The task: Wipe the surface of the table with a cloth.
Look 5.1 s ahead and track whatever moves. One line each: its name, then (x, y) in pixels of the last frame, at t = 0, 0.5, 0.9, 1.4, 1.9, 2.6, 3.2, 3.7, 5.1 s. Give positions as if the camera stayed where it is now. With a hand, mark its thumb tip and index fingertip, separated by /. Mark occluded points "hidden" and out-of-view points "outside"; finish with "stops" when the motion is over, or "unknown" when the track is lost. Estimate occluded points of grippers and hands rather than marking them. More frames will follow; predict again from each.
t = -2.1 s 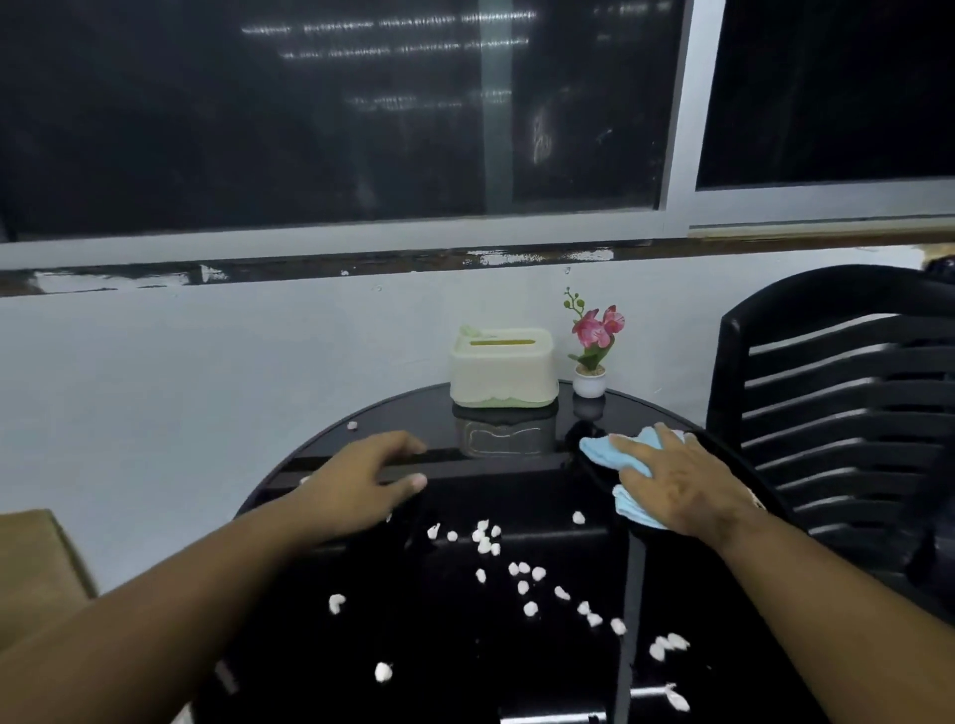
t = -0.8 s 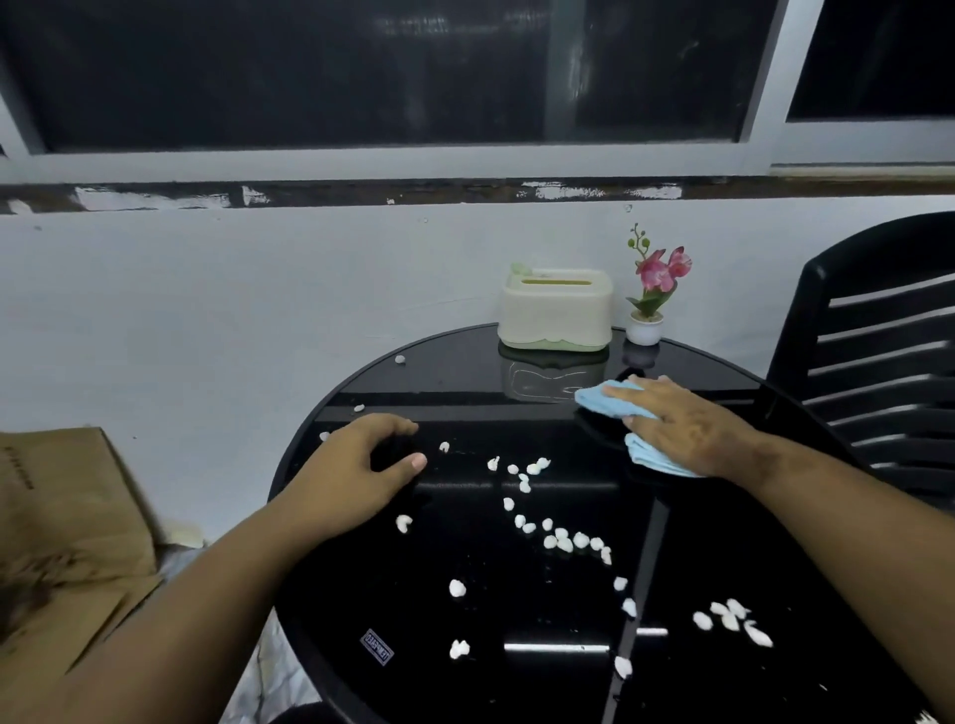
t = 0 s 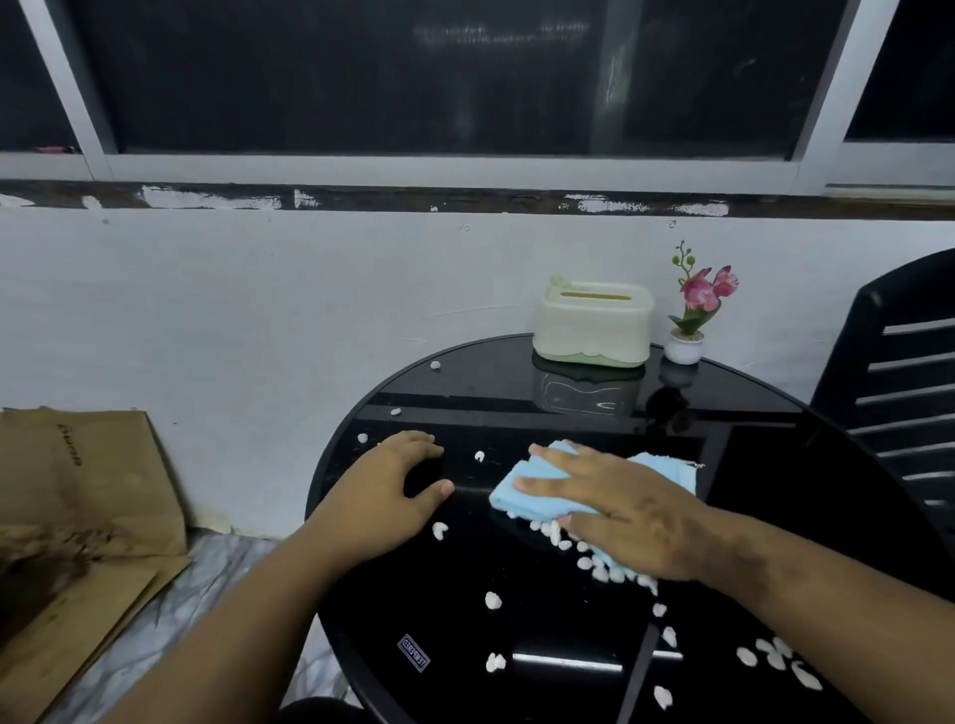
light blue cloth: (585, 497) (569, 460) (519, 393) (470, 369) (444, 391) (484, 373) (476, 371) (477, 364) (417, 375)
bunch of small white pebbles: (589, 558) (552, 554) stops
left hand: (451, 479)/(449, 445) (438, 496)/(441, 464) (440, 494)/(442, 463) (439, 495)/(439, 464) (440, 498)/(439, 465) (444, 464)/(438, 458) (534, 361)/(495, 339) (523, 356)/(507, 331) (445, 376)/(459, 353)
right hand: (559, 512)/(515, 479) (557, 467)/(517, 443) (512, 384)/(495, 364) (460, 360)/(448, 358) (437, 393)/(415, 369) (516, 378)/(516, 350) (589, 410)/(595, 386) (588, 414)/(591, 384) (584, 416)/(588, 387)

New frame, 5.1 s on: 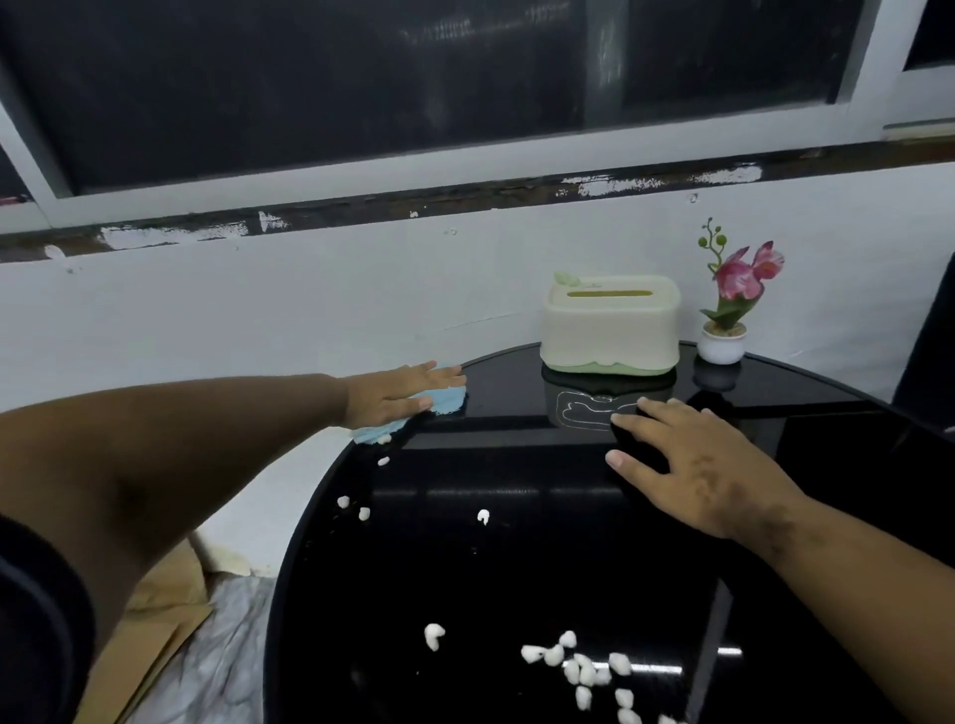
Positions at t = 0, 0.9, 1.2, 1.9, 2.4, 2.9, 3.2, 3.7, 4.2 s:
light blue cloth: (410, 409) (367, 477) (390, 512) (390, 463) (367, 528) (376, 614) (374, 567) (407, 470) (450, 535)
bunch of small white pebbles: (579, 667) (579, 667) (582, 669) (576, 649) (567, 652) (572, 663) stops
left hand: (441, 409)/(456, 378) (414, 477)/(445, 444) (445, 512)/(477, 473) (443, 466)/(452, 416) (424, 530)/(454, 483) (461, 602)/(488, 536) (440, 545)/(463, 492) (465, 452)/(480, 422) (526, 547)/(562, 503)
right hand: (611, 453)/(611, 410) (614, 457)/(617, 414) (614, 454)/(619, 413) (551, 522)/(531, 475) (552, 529)/(531, 482) (552, 529)/(532, 485) (591, 493)/(575, 464) (614, 532)/(588, 484) (617, 539)/(590, 490)

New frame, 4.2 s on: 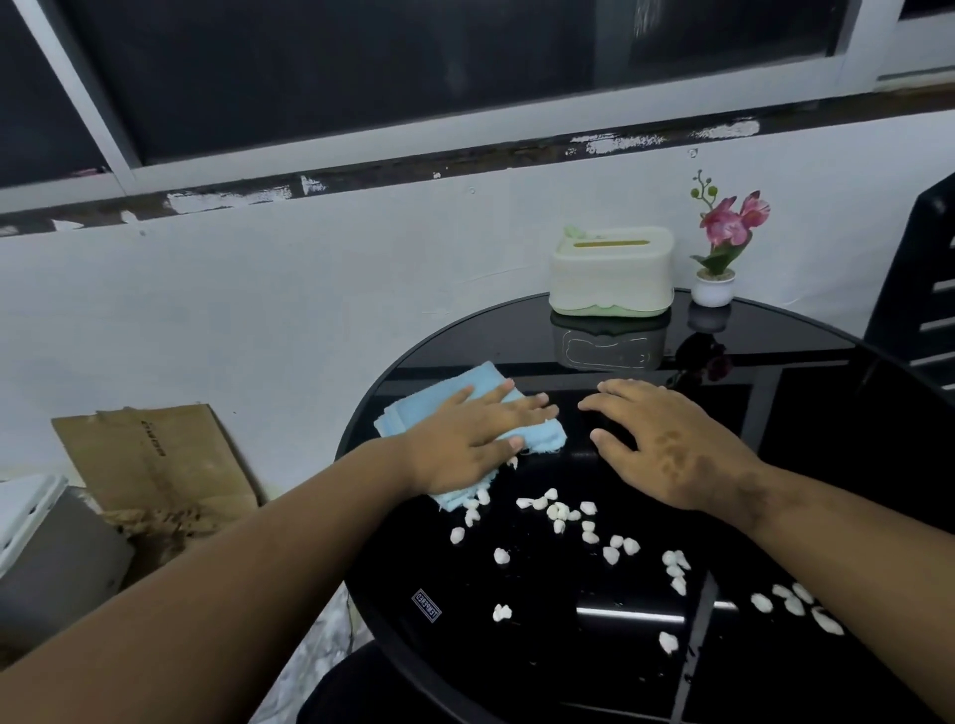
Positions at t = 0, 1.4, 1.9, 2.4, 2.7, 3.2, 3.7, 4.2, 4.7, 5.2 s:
light blue cloth: (466, 428) (451, 502) (431, 464) (452, 470) (471, 524) (499, 566) (432, 430) (420, 499) (509, 592) (477, 492)
bunch of small white pebbles: (560, 515) (559, 518) (565, 527) (565, 527) (567, 540) (614, 561) (617, 563) (617, 563) (631, 573) (636, 581)
left hand: (523, 433)/(554, 404) (507, 488)/(516, 435) (480, 436)/(481, 400) (503, 459)/(518, 416) (527, 514)/(549, 456) (560, 532)/(552, 464) (472, 418)/(485, 393) (466, 484)/(480, 438) (584, 580)/(555, 487) (517, 456)/(506, 422)
right hand: (595, 428)/(578, 397) (596, 430)/(579, 400) (595, 428)/(578, 397) (596, 429)/(581, 399) (596, 428)/(581, 399) (595, 429)/(581, 399) (613, 399)/(605, 386) (735, 466)/(709, 419) (737, 461)/(711, 418) (796, 490)/(772, 428)

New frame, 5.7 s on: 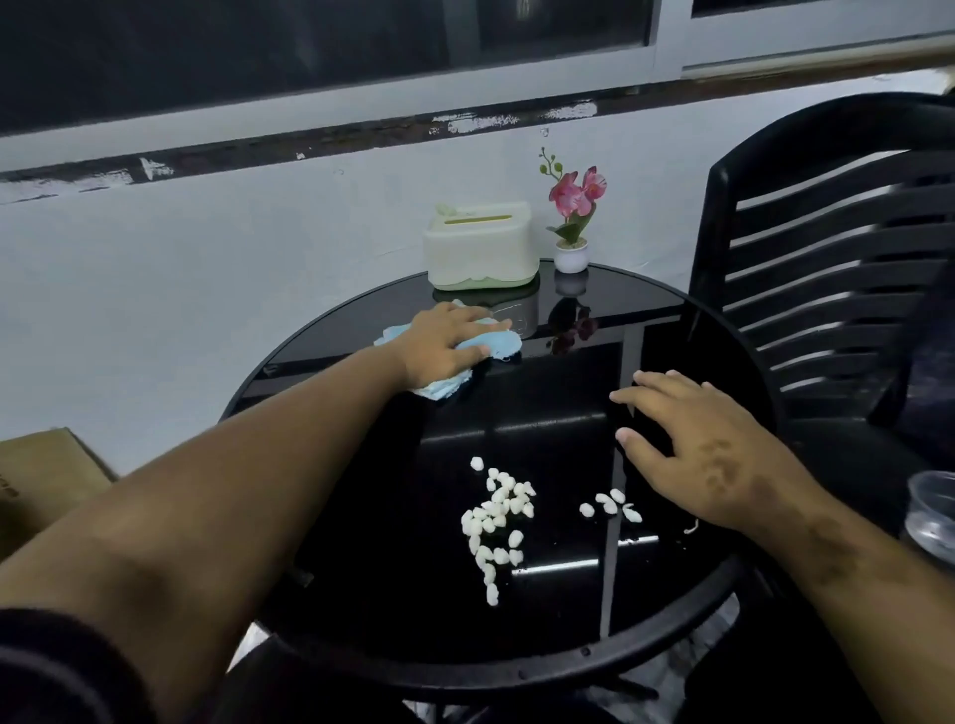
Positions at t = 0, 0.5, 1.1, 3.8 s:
light blue cloth: (451, 348) (488, 441) (518, 383) (694, 450)
left hand: (492, 348)/(508, 327) (522, 458)/(565, 434) (563, 371)/(581, 352) (428, 445)/(408, 400)
right hand: (620, 430)/(609, 386) (621, 433)/(609, 387) (658, 397)/(656, 360) (692, 475)/(621, 419)

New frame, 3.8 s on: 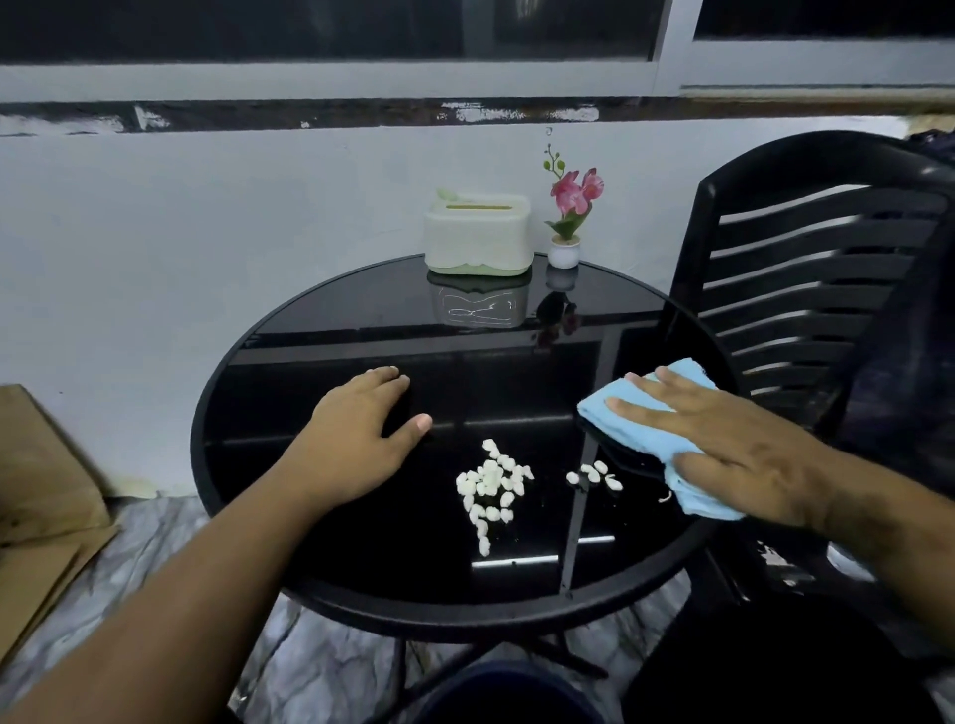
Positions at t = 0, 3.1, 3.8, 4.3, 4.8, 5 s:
light blue cloth: (671, 433) hidden (676, 369) (641, 482) (524, 634) (584, 631)
left hand: (426, 415)/(406, 371) (382, 453)/(386, 405) stops

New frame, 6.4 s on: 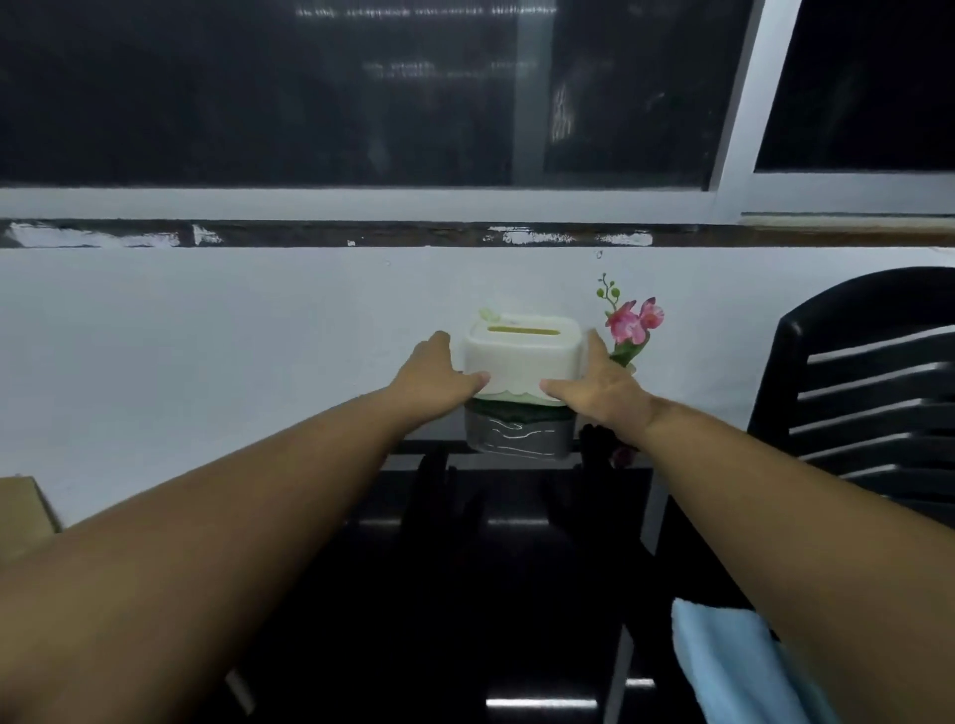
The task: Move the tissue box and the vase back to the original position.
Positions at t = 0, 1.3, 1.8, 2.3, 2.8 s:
cream tissue box: (522, 358) (400, 425) (389, 442) (393, 434) (394, 435)
left hand: (488, 372)/(454, 342) (363, 443)/(349, 393) (367, 420)/(319, 359) (444, 456)/(432, 388) (444, 454)/(432, 389)
right hand: (540, 383)/(581, 335) (444, 455)/(479, 386) (517, 434)/(528, 402) (591, 400)/(595, 361) (619, 394)/(602, 381)

